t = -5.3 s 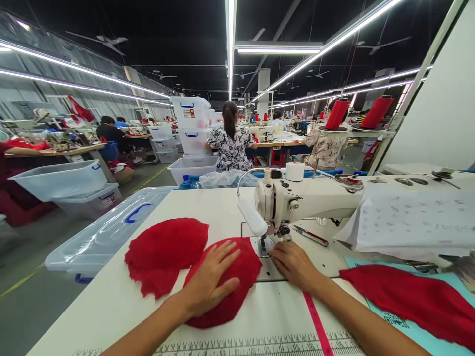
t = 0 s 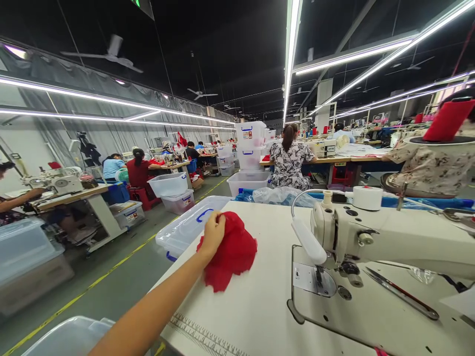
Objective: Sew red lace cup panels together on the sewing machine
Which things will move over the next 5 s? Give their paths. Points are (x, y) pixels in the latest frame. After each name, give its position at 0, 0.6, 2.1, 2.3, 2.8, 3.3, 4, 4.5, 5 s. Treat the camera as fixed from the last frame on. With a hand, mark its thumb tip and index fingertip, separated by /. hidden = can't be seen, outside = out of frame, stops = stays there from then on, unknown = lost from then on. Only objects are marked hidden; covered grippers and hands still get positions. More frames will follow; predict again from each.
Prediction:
red lace cup panel: (229, 247) (225, 296) (281, 311) (283, 291) (284, 272) (283, 271) (282, 269) (283, 266) (282, 263)
left hand: (221, 217)/(224, 221) (248, 266)/(249, 277) (314, 308)/(317, 279) (314, 292)/(315, 265) (312, 279)/(315, 279) (321, 297)/(320, 304) (317, 302)/(322, 304) (309, 304)/(324, 302) (302, 300)/(319, 297)

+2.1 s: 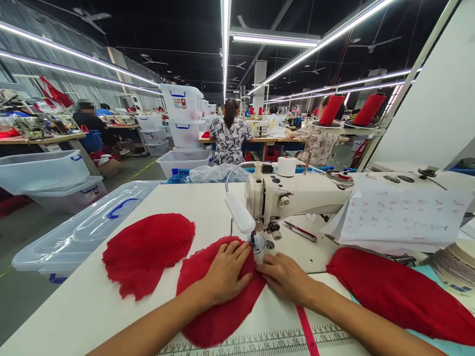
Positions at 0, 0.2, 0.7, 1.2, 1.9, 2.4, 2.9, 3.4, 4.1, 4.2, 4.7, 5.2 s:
red lace cup panel: (219, 292) (222, 272) (222, 253) (220, 252) (220, 251) (220, 248) (220, 245) (220, 236) (218, 234) (218, 235) (218, 236) (218, 243)
left hand: (248, 275)/(251, 248) (248, 260)/(249, 237) (246, 251)/(249, 249) (253, 263)/(253, 268) (250, 268)/(254, 269) (244, 273)/(256, 266) (238, 272)/(252, 263) (238, 258)/(249, 247) (241, 257)/(250, 245) (242, 258)/(250, 245) (242, 256)/(250, 245) (245, 250)/(246, 239)
right hand: (264, 272)/(257, 275) (263, 262)/(257, 263) (267, 252)/(262, 257) (269, 262)/(262, 264) (265, 261)/(263, 266) (267, 261)/(264, 264) (266, 262)/(261, 263) (265, 251)/(256, 247) (266, 249)/(261, 251) stops

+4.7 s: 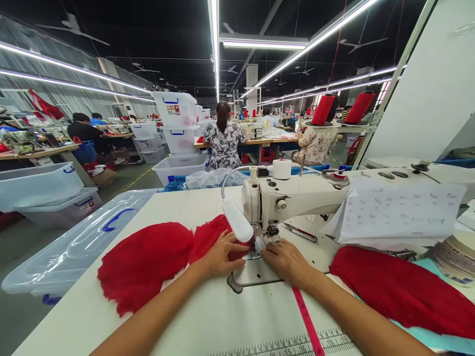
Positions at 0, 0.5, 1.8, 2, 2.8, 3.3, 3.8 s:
red lace cup panel: (218, 244) (219, 251) (235, 300) (228, 302) (231, 302) (224, 294) (218, 285)
left hand: (243, 264)/(251, 251) (246, 257)/(247, 245) (231, 281)/(229, 262) (215, 268)/(203, 272) (210, 277)/(214, 270) (210, 262)/(210, 256) (257, 332)/(265, 290)
right hand: (269, 253)/(267, 261) (268, 254)/(265, 259) (270, 265)/(260, 264) (253, 305)/(241, 289) (274, 266)/(266, 272) (271, 278)/(267, 285) (268, 281)/(265, 286)

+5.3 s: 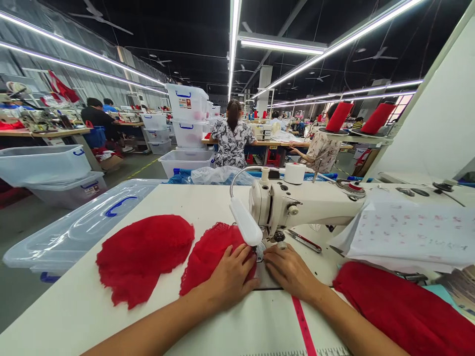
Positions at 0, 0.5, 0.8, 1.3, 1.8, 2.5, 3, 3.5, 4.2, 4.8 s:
red lace cup panel: (217, 263) (224, 263) (223, 264) (220, 260) (221, 257) (224, 259) (223, 258) (221, 258) (223, 260) (223, 253)
left hand: (259, 282)/(256, 258) (211, 269)/(220, 257) (204, 286)/(221, 274) (242, 307)/(253, 285) (265, 284)/(258, 259) (220, 283)/(239, 274) (250, 295)/(255, 275) (267, 284)/(258, 258) (241, 296)/(255, 277) (254, 276)/(256, 259)
right hand: (270, 262)/(263, 263) (271, 263)/(264, 264) (265, 269)/(257, 272) (263, 267)/(255, 269) (267, 261)/(259, 261) (265, 266)/(255, 266) (264, 265)/(257, 267) (268, 262)/(261, 261) (264, 270)/(256, 274) (267, 260)/(259, 259)

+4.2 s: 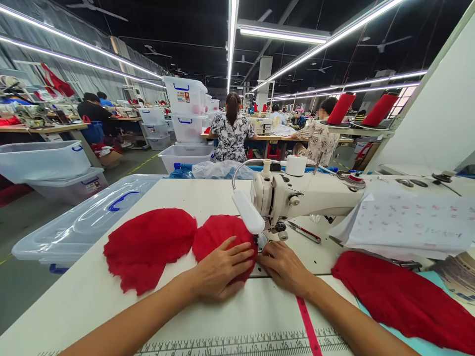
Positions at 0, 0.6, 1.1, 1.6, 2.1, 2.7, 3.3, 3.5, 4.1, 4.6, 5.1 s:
red lace cup panel: (225, 250) (225, 243) (223, 243) (229, 302) (234, 316) outside outside outside (325, 311) (398, 287) (431, 281)
left hand: (243, 282)/(256, 265) (255, 264)/(257, 249) (253, 266)/(254, 246) (192, 266)/(194, 257) (206, 281)/(199, 288) (339, 299)/(316, 261) outside/(359, 277) (351, 300)/(339, 273) (271, 266)/(304, 268) (311, 256)/(306, 237) (364, 248)/(360, 228)
right hand: (265, 259)/(257, 263) (267, 250)/(260, 248) (269, 250)/(262, 251) (271, 253)/(266, 257) (252, 300)/(242, 293) (434, 346)/(374, 321) (384, 288)/(338, 264) (364, 275)/(315, 243) (377, 332)/(312, 318) outside/(440, 268) outside

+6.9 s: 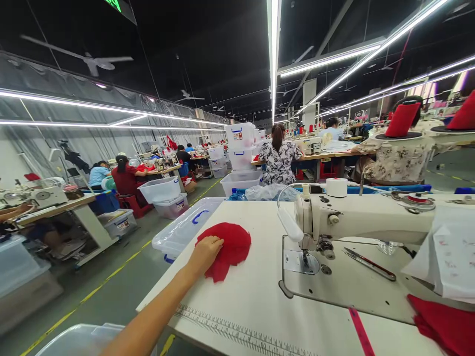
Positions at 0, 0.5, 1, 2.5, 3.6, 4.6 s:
red lace cup panel: (225, 247) (220, 242) (236, 277) (285, 332) (276, 290) (279, 271)
left hand: (223, 247)/(224, 244) (212, 214)/(213, 215) (249, 238)/(243, 235) (288, 270)/(280, 282) (295, 281)/(304, 271) (294, 277)/(301, 263)

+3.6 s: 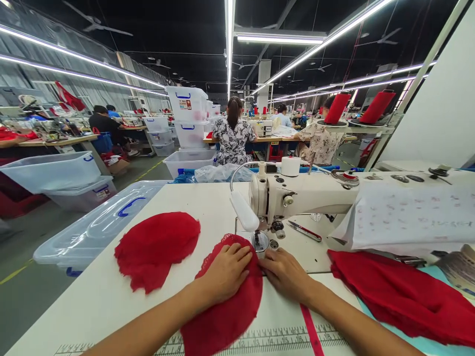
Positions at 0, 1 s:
red lace cup panel: (225, 296) (226, 277)

